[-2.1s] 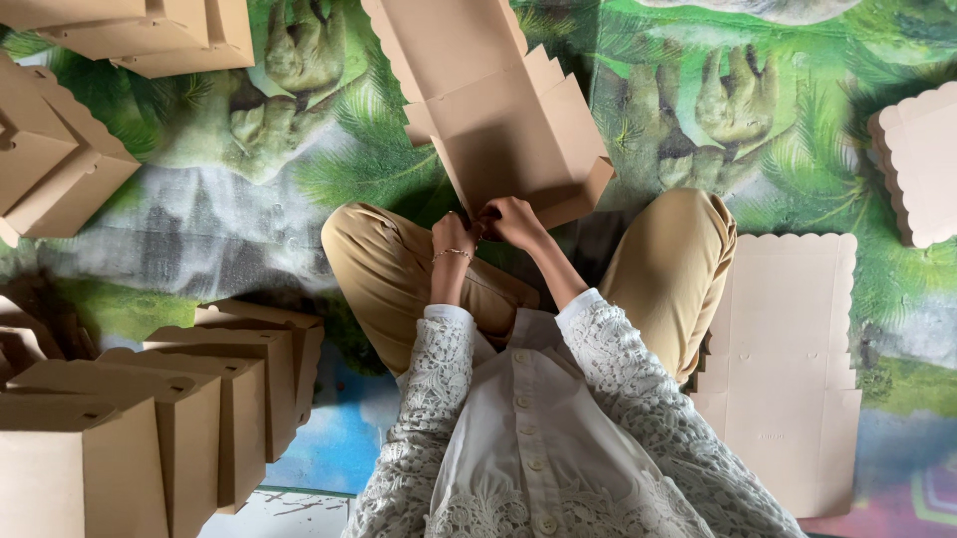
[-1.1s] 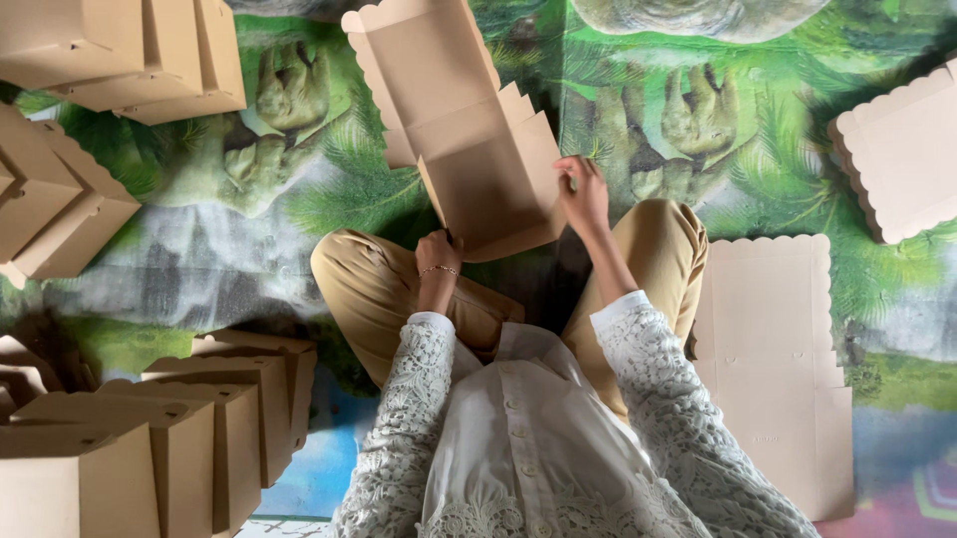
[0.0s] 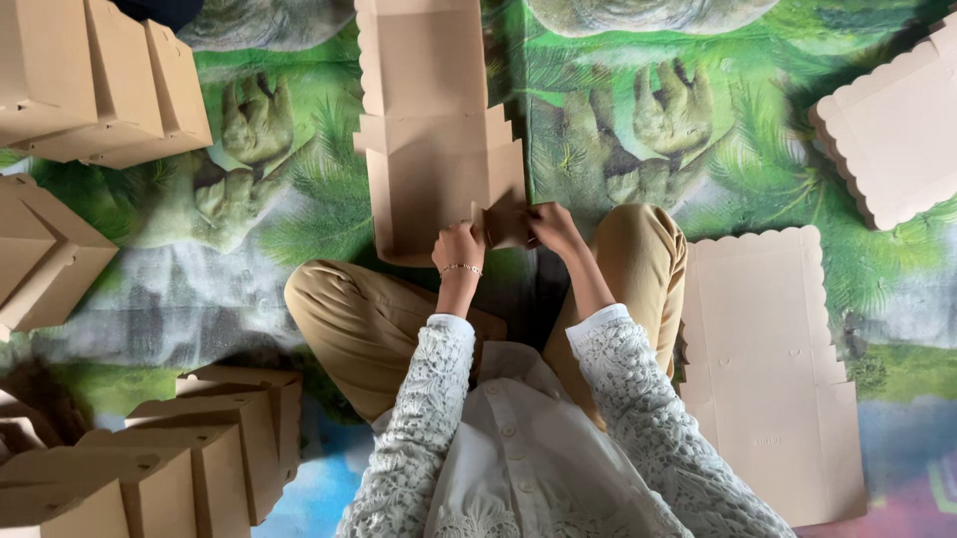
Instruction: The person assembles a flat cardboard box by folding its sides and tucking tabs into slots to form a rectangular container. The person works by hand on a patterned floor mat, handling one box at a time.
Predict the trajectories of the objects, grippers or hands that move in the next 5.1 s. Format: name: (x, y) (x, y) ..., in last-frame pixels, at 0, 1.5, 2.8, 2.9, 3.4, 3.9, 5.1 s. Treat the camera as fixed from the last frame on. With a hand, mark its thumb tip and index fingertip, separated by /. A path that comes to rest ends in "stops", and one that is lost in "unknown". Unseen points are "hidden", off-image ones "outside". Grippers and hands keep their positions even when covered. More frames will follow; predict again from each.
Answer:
brown cardboard box with scalloped lid: (438, 142) (470, 116) (452, 168) (453, 168) (446, 162) stops
left hand: (476, 228)/(473, 237) (493, 210)/(493, 219) (463, 242)/(455, 246) (466, 245)/(456, 249) (477, 247)/(470, 247) (489, 248)/(481, 253) (480, 255)/(476, 257)
right hand: (517, 215)/(517, 219) (505, 210)/(526, 173) (484, 243)/(512, 236) (486, 245)/(514, 237) (525, 253)/(524, 247) (498, 253)/(499, 254) (483, 247)/(502, 267)

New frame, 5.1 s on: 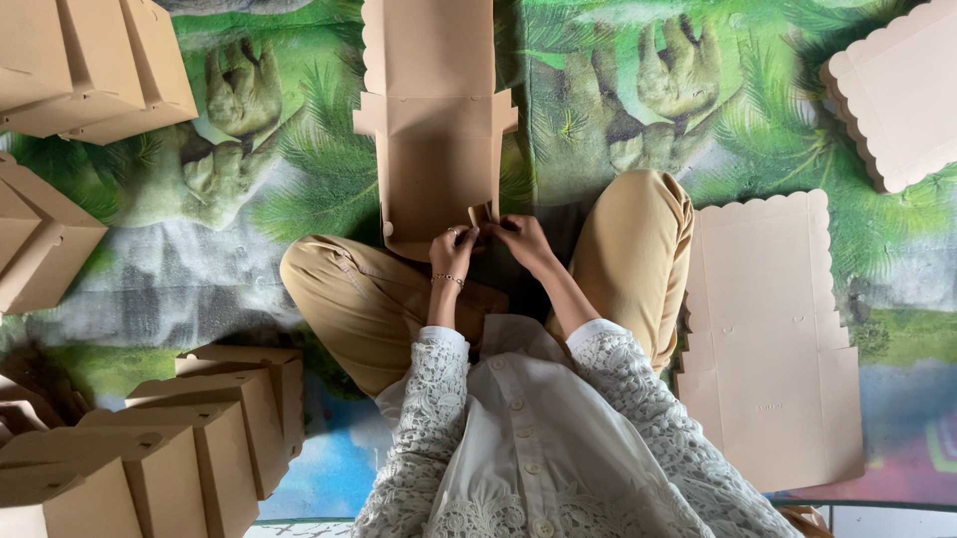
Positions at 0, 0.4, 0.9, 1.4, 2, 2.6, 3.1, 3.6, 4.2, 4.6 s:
left hand: (480, 229)/(476, 231) (478, 232)/(473, 233) (477, 233)/(472, 230) (472, 231)/(466, 228) (473, 238)/(469, 232) (474, 241)/(472, 232) (477, 238)/(476, 231) (470, 232)/(461, 221) (457, 248)/(461, 234) (446, 242)/(452, 236)
right hand: (484, 220)/(504, 240) (483, 226)/(501, 247) (485, 226)/(500, 243) (486, 227)/(488, 245) (479, 229)/(490, 246) (483, 229)/(483, 238) (488, 230)/(486, 234) (483, 231)/(476, 227) (483, 234)/(472, 253) (543, 195)/(513, 203)

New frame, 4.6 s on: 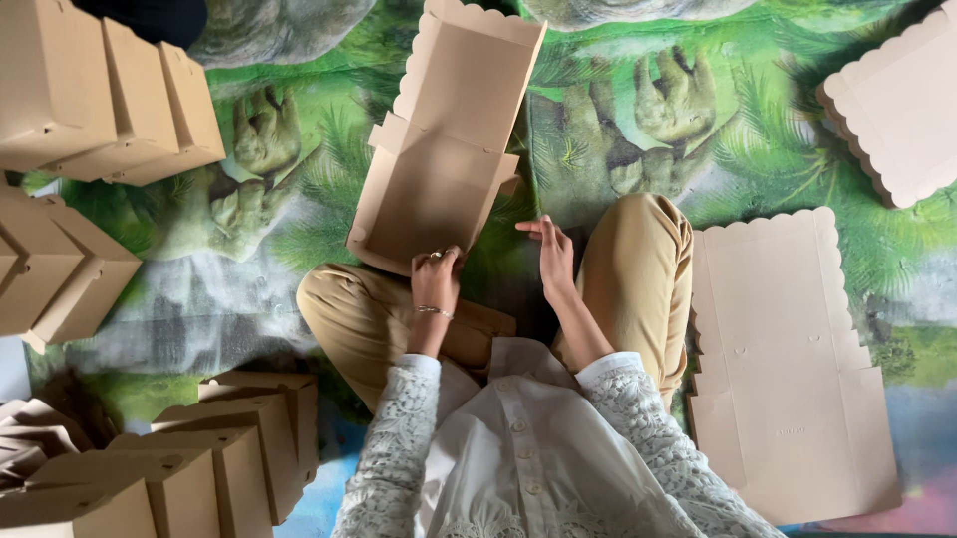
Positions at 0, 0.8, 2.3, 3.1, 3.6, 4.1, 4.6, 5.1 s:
brown cardboard box with scalloped lid: (446, 152) (501, 172) (456, 183) (415, 221) stops
left hand: (454, 265)/(459, 259) (492, 268)/(507, 254) (507, 192)/(499, 216) (487, 220)/(458, 207) (494, 223)/(469, 214) (492, 226)/(469, 218) (480, 230)/(471, 228) (485, 231)/(467, 216)
right hand: (544, 218)/(516, 227) (545, 221)/(552, 215) (511, 216)/(528, 202) (506, 225)/(515, 205) (500, 222)/(505, 213) (493, 229)/(492, 213) stops

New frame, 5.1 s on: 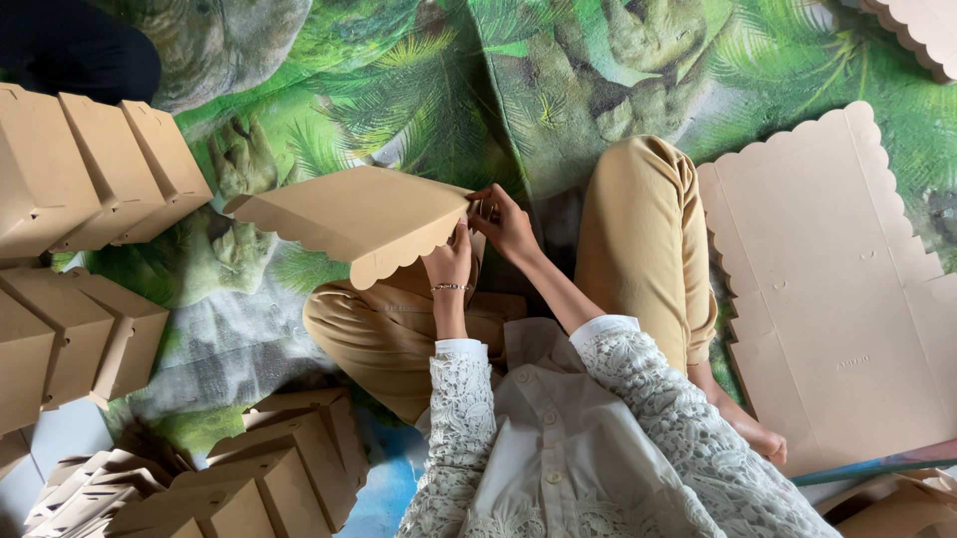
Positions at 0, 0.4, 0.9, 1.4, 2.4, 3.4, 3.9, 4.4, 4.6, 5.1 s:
brown cardboard box with scalloped lid: (386, 227) (399, 211) (399, 208) (400, 211) (403, 210) (400, 210) (401, 204) (410, 208) (427, 184) (487, 174)
left hand: (462, 219)/(443, 207) (463, 208)/(452, 205) (469, 209)/(455, 207) (465, 215)/(465, 235) (485, 210)/(470, 227) (468, 210)/(460, 214) (464, 207)/(462, 219) (482, 205)/(474, 209) (479, 211)/(470, 199) (416, 189)/(411, 183)
right hand: (468, 214)/(469, 195) (476, 209)/(485, 207) (478, 207)/(480, 222) (477, 210)/(499, 229) (476, 215)/(480, 227) (495, 215)/(471, 202) (512, 197)/(496, 178) (463, 211)/(478, 168) (504, 192)/(503, 182) (530, 136)/(565, 111)

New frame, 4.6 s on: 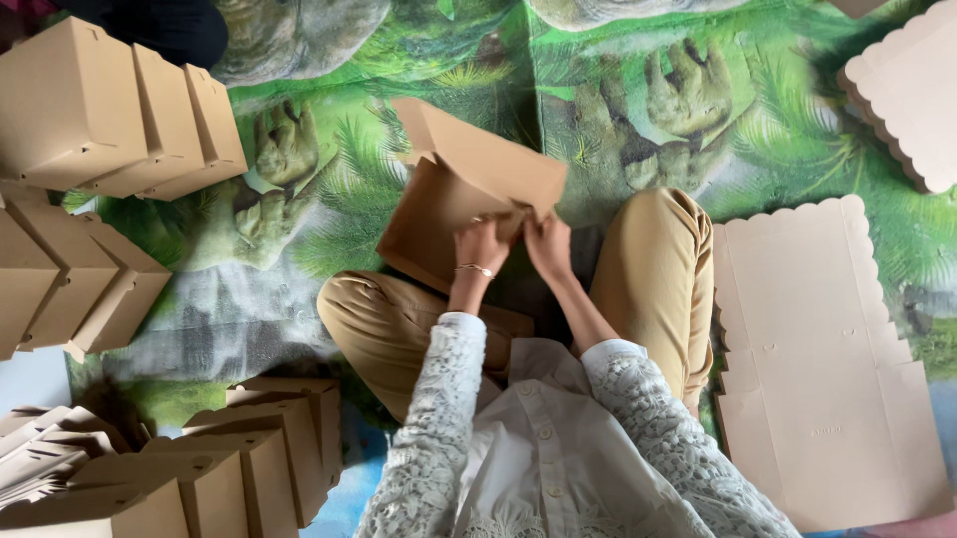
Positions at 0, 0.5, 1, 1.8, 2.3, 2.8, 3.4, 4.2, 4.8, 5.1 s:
brown cardboard box with scalloped lid: (464, 194) (521, 195) (535, 199) (519, 173) (538, 213) (536, 210) (534, 214) (533, 198) (512, 206) (487, 208)
left hand: (508, 227)/(501, 215) (453, 197)/(446, 191) (481, 210)/(460, 192) (470, 234)/(458, 203) (466, 224)/(463, 233) (464, 227)/(461, 233) (466, 217)/(436, 192) (480, 215)/(451, 193) (527, 266)/(534, 266) (465, 232)/(462, 220)
right hand: (533, 214)/(532, 206) (566, 169)/(602, 153) (441, 216)/(471, 212) (462, 177)/(474, 144) (461, 223)/(479, 228) (469, 220)/(471, 223) (483, 220)/(483, 195) (499, 208)/(491, 201) (495, 201)/(495, 201) (473, 210)/(474, 219)

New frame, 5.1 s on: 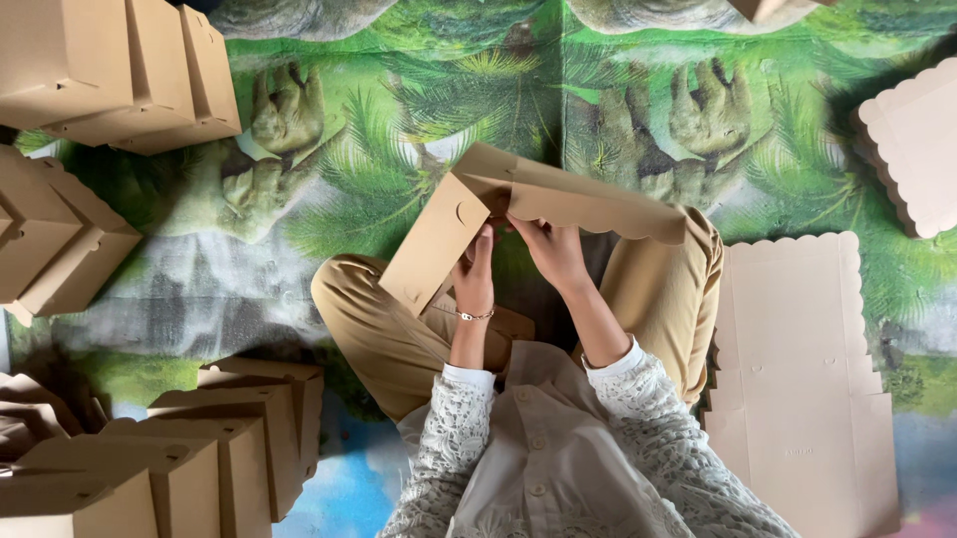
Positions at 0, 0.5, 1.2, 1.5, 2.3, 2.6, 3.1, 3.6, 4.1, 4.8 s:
brown cardboard box with scalloped lid: (516, 206) (512, 211) (512, 204) (511, 201) (520, 206) (520, 211) (539, 217) (528, 239) stops
left hand: (488, 229)/(484, 216) (470, 219)/(472, 215) (483, 217)/(479, 211) (479, 228)/(474, 216) (474, 221)/(474, 208) (542, 278)/(543, 297) (461, 234)/(446, 206) (444, 238)/(438, 230) (453, 224)/(444, 230) (447, 230)/(447, 231)
right hand: (503, 208)/(503, 216) (508, 220)/(505, 203) (499, 213)/(514, 238) (495, 215)/(497, 201) (512, 216)/(507, 196) (525, 203)/(519, 196) (483, 224)/(498, 224) (465, 231)/(471, 233) (455, 213)/(463, 220) (456, 216)/(456, 216)

